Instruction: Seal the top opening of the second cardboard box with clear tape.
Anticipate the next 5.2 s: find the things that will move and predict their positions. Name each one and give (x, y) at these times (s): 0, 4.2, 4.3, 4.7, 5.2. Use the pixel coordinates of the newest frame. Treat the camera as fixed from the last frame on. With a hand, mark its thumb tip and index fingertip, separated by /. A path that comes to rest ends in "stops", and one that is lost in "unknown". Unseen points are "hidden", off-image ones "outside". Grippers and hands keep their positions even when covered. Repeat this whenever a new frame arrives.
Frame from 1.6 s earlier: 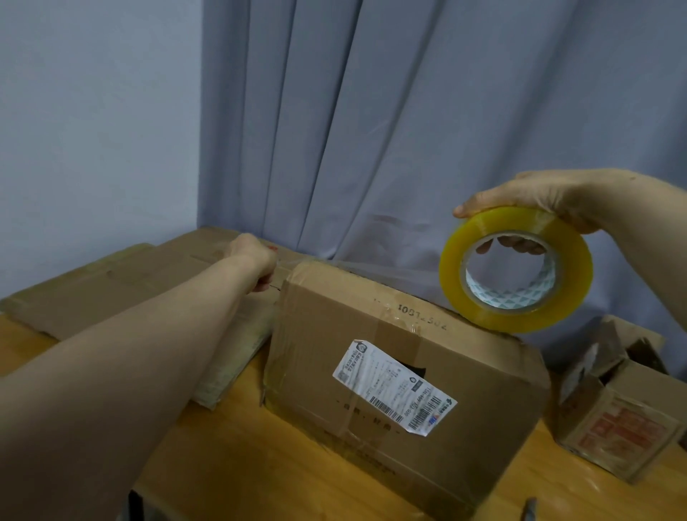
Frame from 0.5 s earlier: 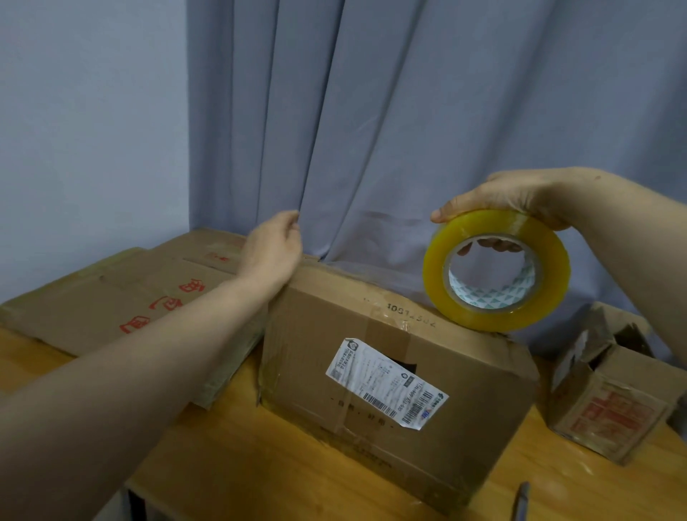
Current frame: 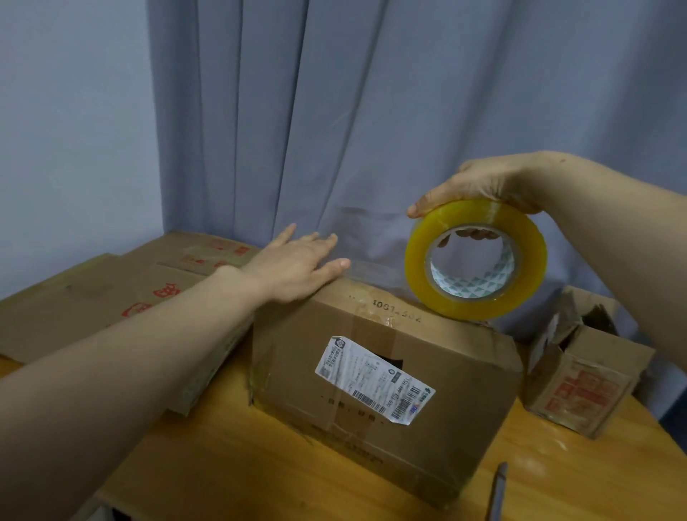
yellowish roll of clear tape: (476, 260) hidden (604, 342) (675, 404) (594, 430)

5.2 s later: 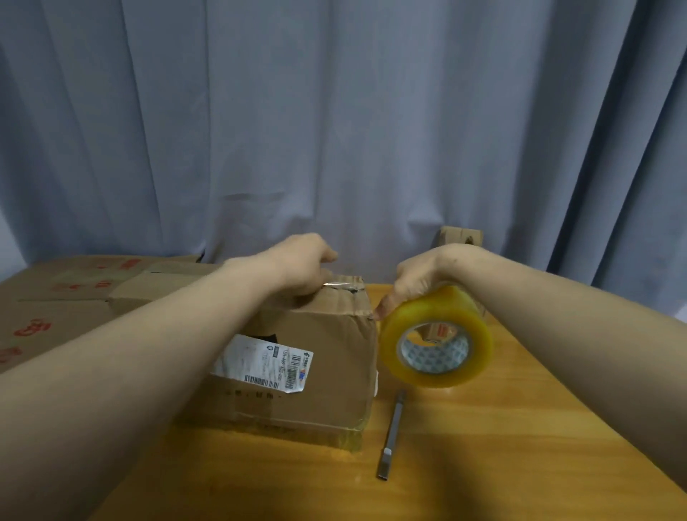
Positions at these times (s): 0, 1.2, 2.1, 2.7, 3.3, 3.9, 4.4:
yellowish roll of clear tape: (435, 339) (433, 350) (411, 355) (324, 389) (319, 393) (265, 406) (264, 399)
narrow cardboard box with shipping label and detergent print: (258, 354) (263, 356) (235, 355) (259, 317) (261, 324) (257, 307) (257, 307)
metal utility knife: (391, 436) (391, 436) (391, 436) (391, 436) (391, 436) (391, 436) (408, 453)
left hand: (337, 271)/(328, 261) (290, 274)/(230, 250) (334, 274)/(286, 287) (307, 293)/(287, 268) (310, 310)/(310, 263) (281, 335)/(288, 350) (282, 332)/(285, 350)
right hand: (369, 314)/(401, 324) (379, 305)/(397, 330) (364, 312)/(380, 338) (310, 335)/(302, 352) (305, 329)/(306, 349) (272, 339)/(270, 375) (387, 430)/(395, 418)

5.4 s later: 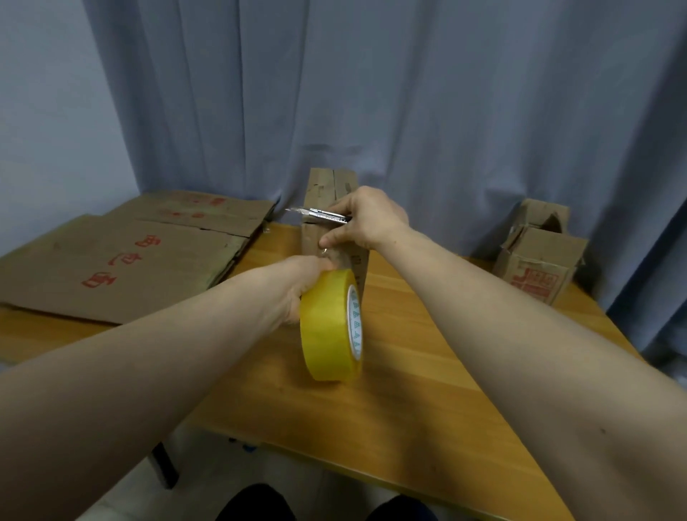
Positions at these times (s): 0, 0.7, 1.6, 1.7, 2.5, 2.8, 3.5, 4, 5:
yellowish roll of clear tape: (331, 324) (336, 324) (333, 326) (333, 325) (306, 375) (320, 358) (303, 335) (347, 356) (363, 357)
metal utility knife: (324, 216) (366, 240) (433, 373) stops
left hand: (349, 266)/(352, 282) (341, 269)/(344, 285) (342, 268)/(341, 282) (341, 269)/(340, 279) (351, 318)/(347, 320) (354, 300)/(356, 302) (337, 278)/(331, 275) (368, 300)/(362, 297) (354, 285)/(361, 290)
right hand: (314, 242)/(323, 218) (371, 232)/(379, 242) (411, 323)/(416, 327) (385, 235)/(388, 240) (316, 248)/(308, 207) (324, 261)/(311, 204) (348, 254)/(310, 199) (366, 288)/(368, 265) (367, 294)/(362, 286)

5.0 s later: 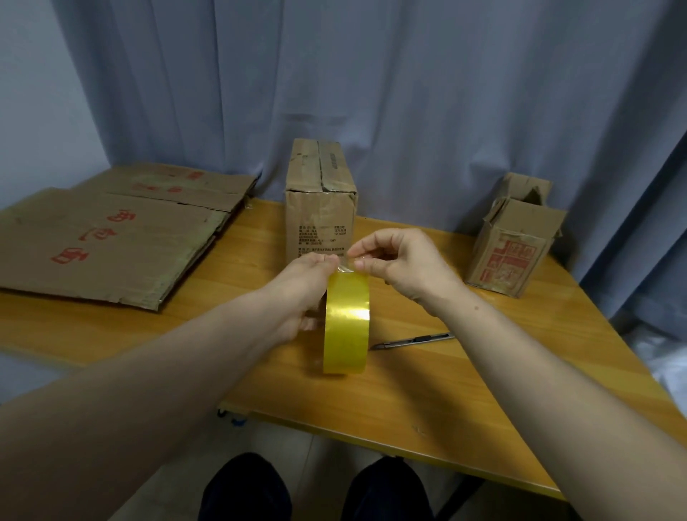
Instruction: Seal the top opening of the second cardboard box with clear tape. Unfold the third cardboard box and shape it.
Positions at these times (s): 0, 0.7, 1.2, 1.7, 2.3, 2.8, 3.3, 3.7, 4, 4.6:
yellowish roll of clear tape: (347, 321) (375, 320) (404, 316) (496, 313) (537, 363) (533, 351) (528, 341) (524, 332) stops
narrow cardboard box with shipping label and detergent print: (321, 213) (321, 213) (321, 213) (321, 213) (321, 213) (317, 216) (316, 226) (312, 229) (329, 238) (307, 243)
left hand: (338, 254)/(345, 260) (352, 258)/(367, 268) (402, 260)/(405, 255) (469, 257)/(476, 264) (394, 200)/(409, 179) (319, 192)/(313, 180) (310, 152)/(331, 155) (332, 164)/(347, 176) (272, 163)/(260, 164) (222, 177)/(220, 194)
right hand: (351, 263)/(346, 255) (364, 261)/(356, 250) (398, 248)/(403, 252) (464, 289)/(461, 288) (496, 308)/(494, 295) (320, 211)/(318, 182) (311, 218)/(329, 169) (360, 219)/(354, 183) (401, 228)/(387, 188) (371, 192)/(378, 210)

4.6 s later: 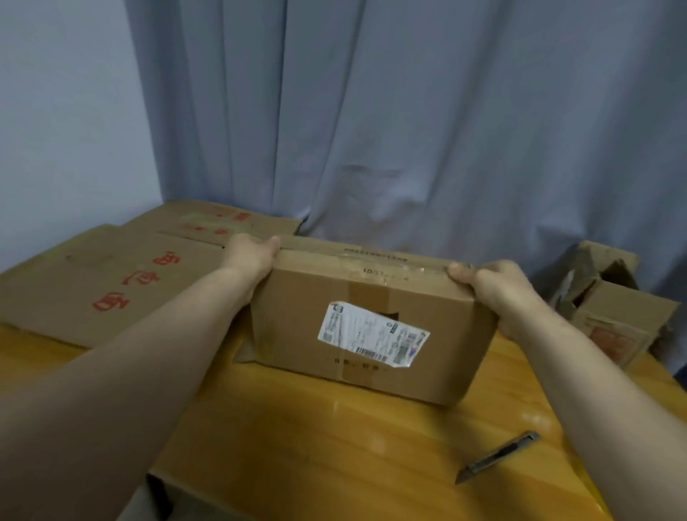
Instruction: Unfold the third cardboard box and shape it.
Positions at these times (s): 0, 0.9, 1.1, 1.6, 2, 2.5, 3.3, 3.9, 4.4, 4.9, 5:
narrow cardboard box with shipping label and detergent print: (367, 320) (352, 320) (352, 326) (363, 286) (360, 308) (358, 301) (372, 286) (496, 297) (504, 297) (510, 301) (510, 301)
left hand: (278, 236)/(273, 252) (281, 352)/(245, 309) (283, 311)/(235, 285) (289, 229)/(251, 200) (276, 258)/(234, 210) (304, 292)/(319, 251) (316, 263)/(342, 251) (519, 320)/(484, 271) (508, 326)/(468, 270) (329, 316)/(307, 291) (281, 320)/(255, 294)
right hand: (444, 265)/(450, 286) (452, 361)/(454, 326) (445, 308)/(458, 301) (450, 277)/(469, 245) (448, 281)/(476, 230) (429, 265)/(423, 241) (469, 242)/(479, 262) (570, 255)/(563, 258) (547, 251)/(562, 258) (358, 299)/(357, 284) (321, 309)/(314, 299)

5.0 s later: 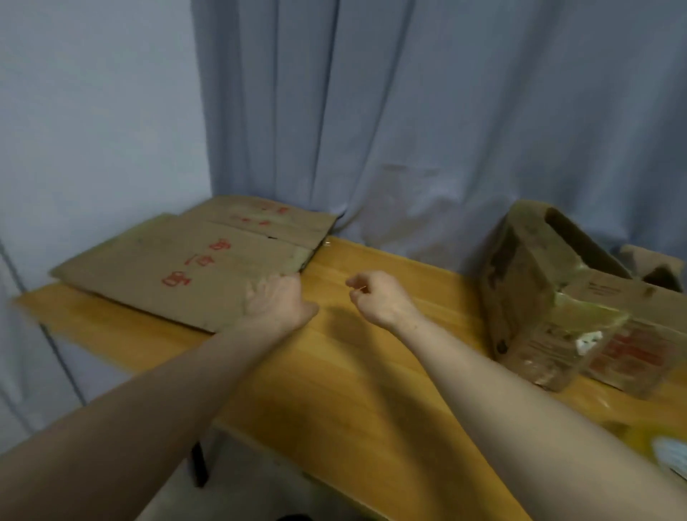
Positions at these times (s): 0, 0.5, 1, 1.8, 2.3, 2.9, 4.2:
large cardboard box with red Chinese characters: (204, 260) (207, 262) (206, 262) (361, 198) (375, 263) (396, 265) (355, 271)
left hand: (318, 301)/(294, 278) (251, 338)/(201, 294) (226, 337)/(209, 309) (396, 235)/(378, 177) (407, 138)/(424, 80) (420, 140)/(419, 130) (279, 89)/(255, 69)
right hand: (354, 292)/(347, 284) (261, 312)/(257, 311) (244, 291)/(259, 284) (476, 82)/(459, 94) (449, 72)/(463, 106) (503, 124)/(520, 136) (545, 83)/(501, 127)

